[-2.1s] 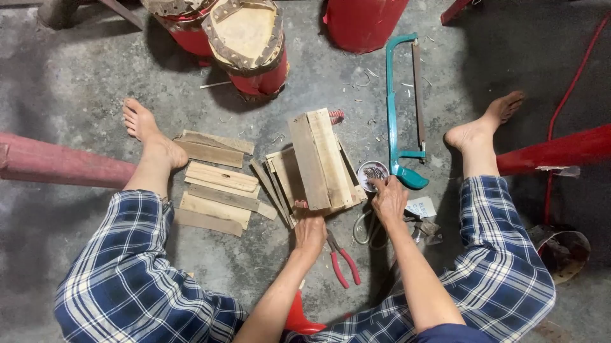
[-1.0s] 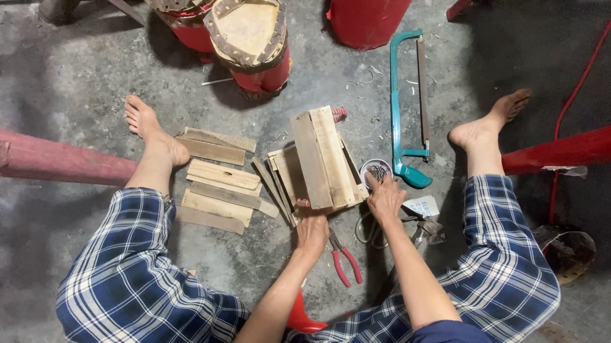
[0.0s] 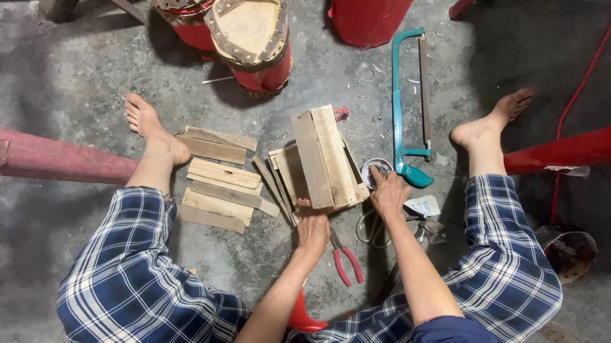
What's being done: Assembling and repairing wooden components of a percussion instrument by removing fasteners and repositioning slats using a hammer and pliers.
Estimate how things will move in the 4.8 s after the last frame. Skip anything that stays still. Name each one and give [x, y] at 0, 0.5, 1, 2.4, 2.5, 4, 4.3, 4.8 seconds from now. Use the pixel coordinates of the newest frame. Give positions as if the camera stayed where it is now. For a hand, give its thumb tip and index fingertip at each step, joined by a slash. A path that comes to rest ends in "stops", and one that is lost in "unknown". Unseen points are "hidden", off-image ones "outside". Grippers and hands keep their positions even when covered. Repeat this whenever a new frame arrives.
small metal nail: hidden hidden hidden hidden hidden [387, 178] [388, 180] [390, 193]
right hand: [382, 187]/[371, 169] [382, 189]/[371, 176] [381, 188]/[366, 174] [376, 192]/[367, 176] [376, 192]/[366, 177] [380, 176]/[379, 177] [381, 176]/[379, 176] [379, 192]/[379, 191]

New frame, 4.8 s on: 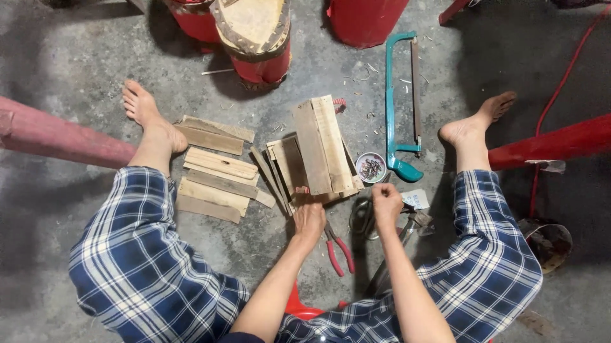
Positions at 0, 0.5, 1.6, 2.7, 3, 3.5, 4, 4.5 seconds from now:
red-handled pliers: [336, 247] [336, 247] [336, 247] [336, 247] [331, 246] [340, 224] [335, 220] [339, 219]
left hand: [321, 211]/[319, 217] [321, 207]/[319, 211] [329, 204]/[312, 200] [327, 193]/[321, 189] [323, 192]/[319, 189] [310, 196]/[304, 190] [322, 196]/[315, 194] [327, 196]/[321, 193]
right hand: [375, 188]/[374, 188] [339, 203]/[341, 203] [339, 204]/[340, 206] [339, 214]/[339, 212] [326, 262]/[341, 239] [332, 240]/[345, 219] [329, 227]/[340, 208] [327, 225]/[339, 208]

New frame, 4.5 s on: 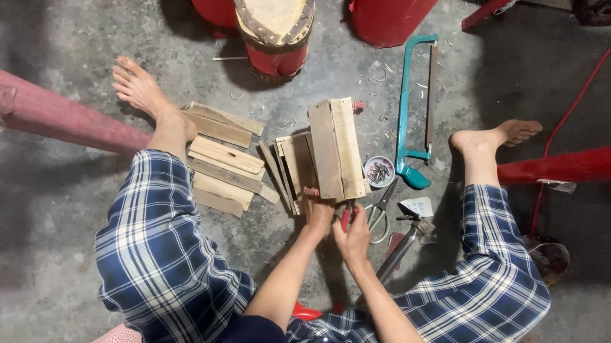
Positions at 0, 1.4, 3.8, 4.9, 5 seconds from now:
left hand: [336, 193]/[330, 189] [332, 197]/[327, 193] [325, 210]/[325, 208] [325, 203]/[324, 190] [325, 203]/[324, 190]

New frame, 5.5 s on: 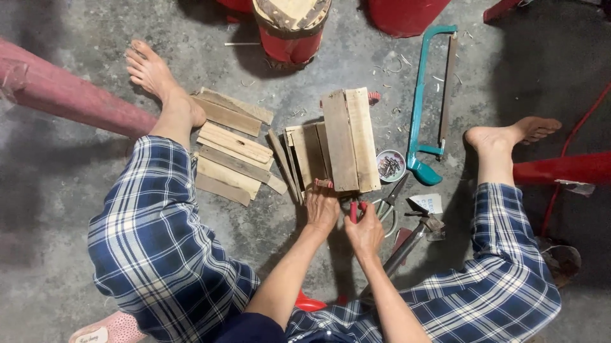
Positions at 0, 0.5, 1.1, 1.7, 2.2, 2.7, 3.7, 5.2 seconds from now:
left hand: [335, 200]/[333, 194] [336, 190]/[333, 192] [339, 185]/[332, 187] [341, 183]/[332, 185] [340, 182]/[333, 188] [339, 183]/[334, 189] [323, 187]/[316, 179] [308, 168]/[321, 171]

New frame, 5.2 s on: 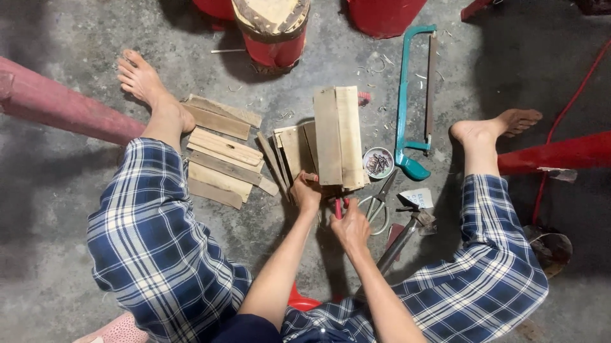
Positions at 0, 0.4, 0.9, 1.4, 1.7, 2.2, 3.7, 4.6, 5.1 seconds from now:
wooden slat drum frame with red hoops: [338, 137] [338, 137] [340, 139] [338, 140] [345, 139] [355, 135] [341, 118] [333, 123] [333, 128]
red-handled pliers: [341, 205] [344, 201] [338, 200] [345, 223] [336, 234] [351, 247] stops
left hand: [298, 169]/[312, 171] [305, 176]/[306, 174] [305, 173]/[310, 175] [302, 175]/[306, 176] [322, 177]/[315, 181] [320, 177]/[318, 179] [327, 169]/[333, 167] [326, 172]/[328, 175] [329, 179]/[322, 174]
right hand: [333, 216]/[344, 208] [341, 208]/[353, 196] [335, 210]/[349, 202] [345, 235]/[356, 226] [340, 250]/[350, 236] [348, 223]/[350, 220] [349, 174]/[351, 169] [345, 177]/[345, 172] [340, 186]/[341, 180]

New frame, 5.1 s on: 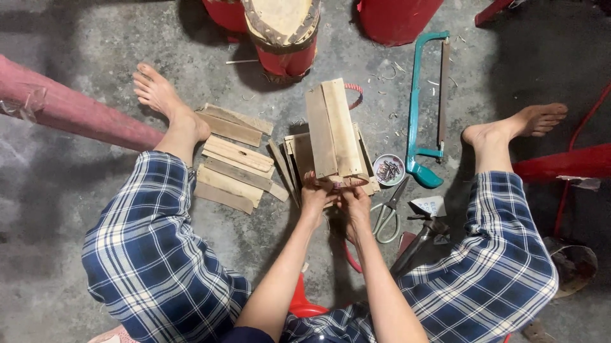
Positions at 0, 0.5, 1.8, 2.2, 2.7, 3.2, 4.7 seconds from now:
wooden slat drum frame with red hoops: [336, 133] [341, 130] [368, 123] [370, 123] [371, 124] [365, 115] [370, 118]
red-handled pliers: [350, 251] [336, 235] [369, 204] [367, 205] [366, 202] [373, 208] [367, 194]
left hand: [331, 184]/[325, 179] [329, 186]/[330, 181] [340, 174]/[344, 171] [343, 174]/[348, 171] [342, 175]/[347, 170] [340, 169]/[346, 169] [348, 167]/[349, 161]
right hand: [342, 190]/[344, 185] [335, 253]/[347, 233] [386, 213]/[391, 199] [383, 217]/[390, 193] [382, 206]/[389, 200] [382, 223]/[388, 221] [394, 207]/[395, 186]

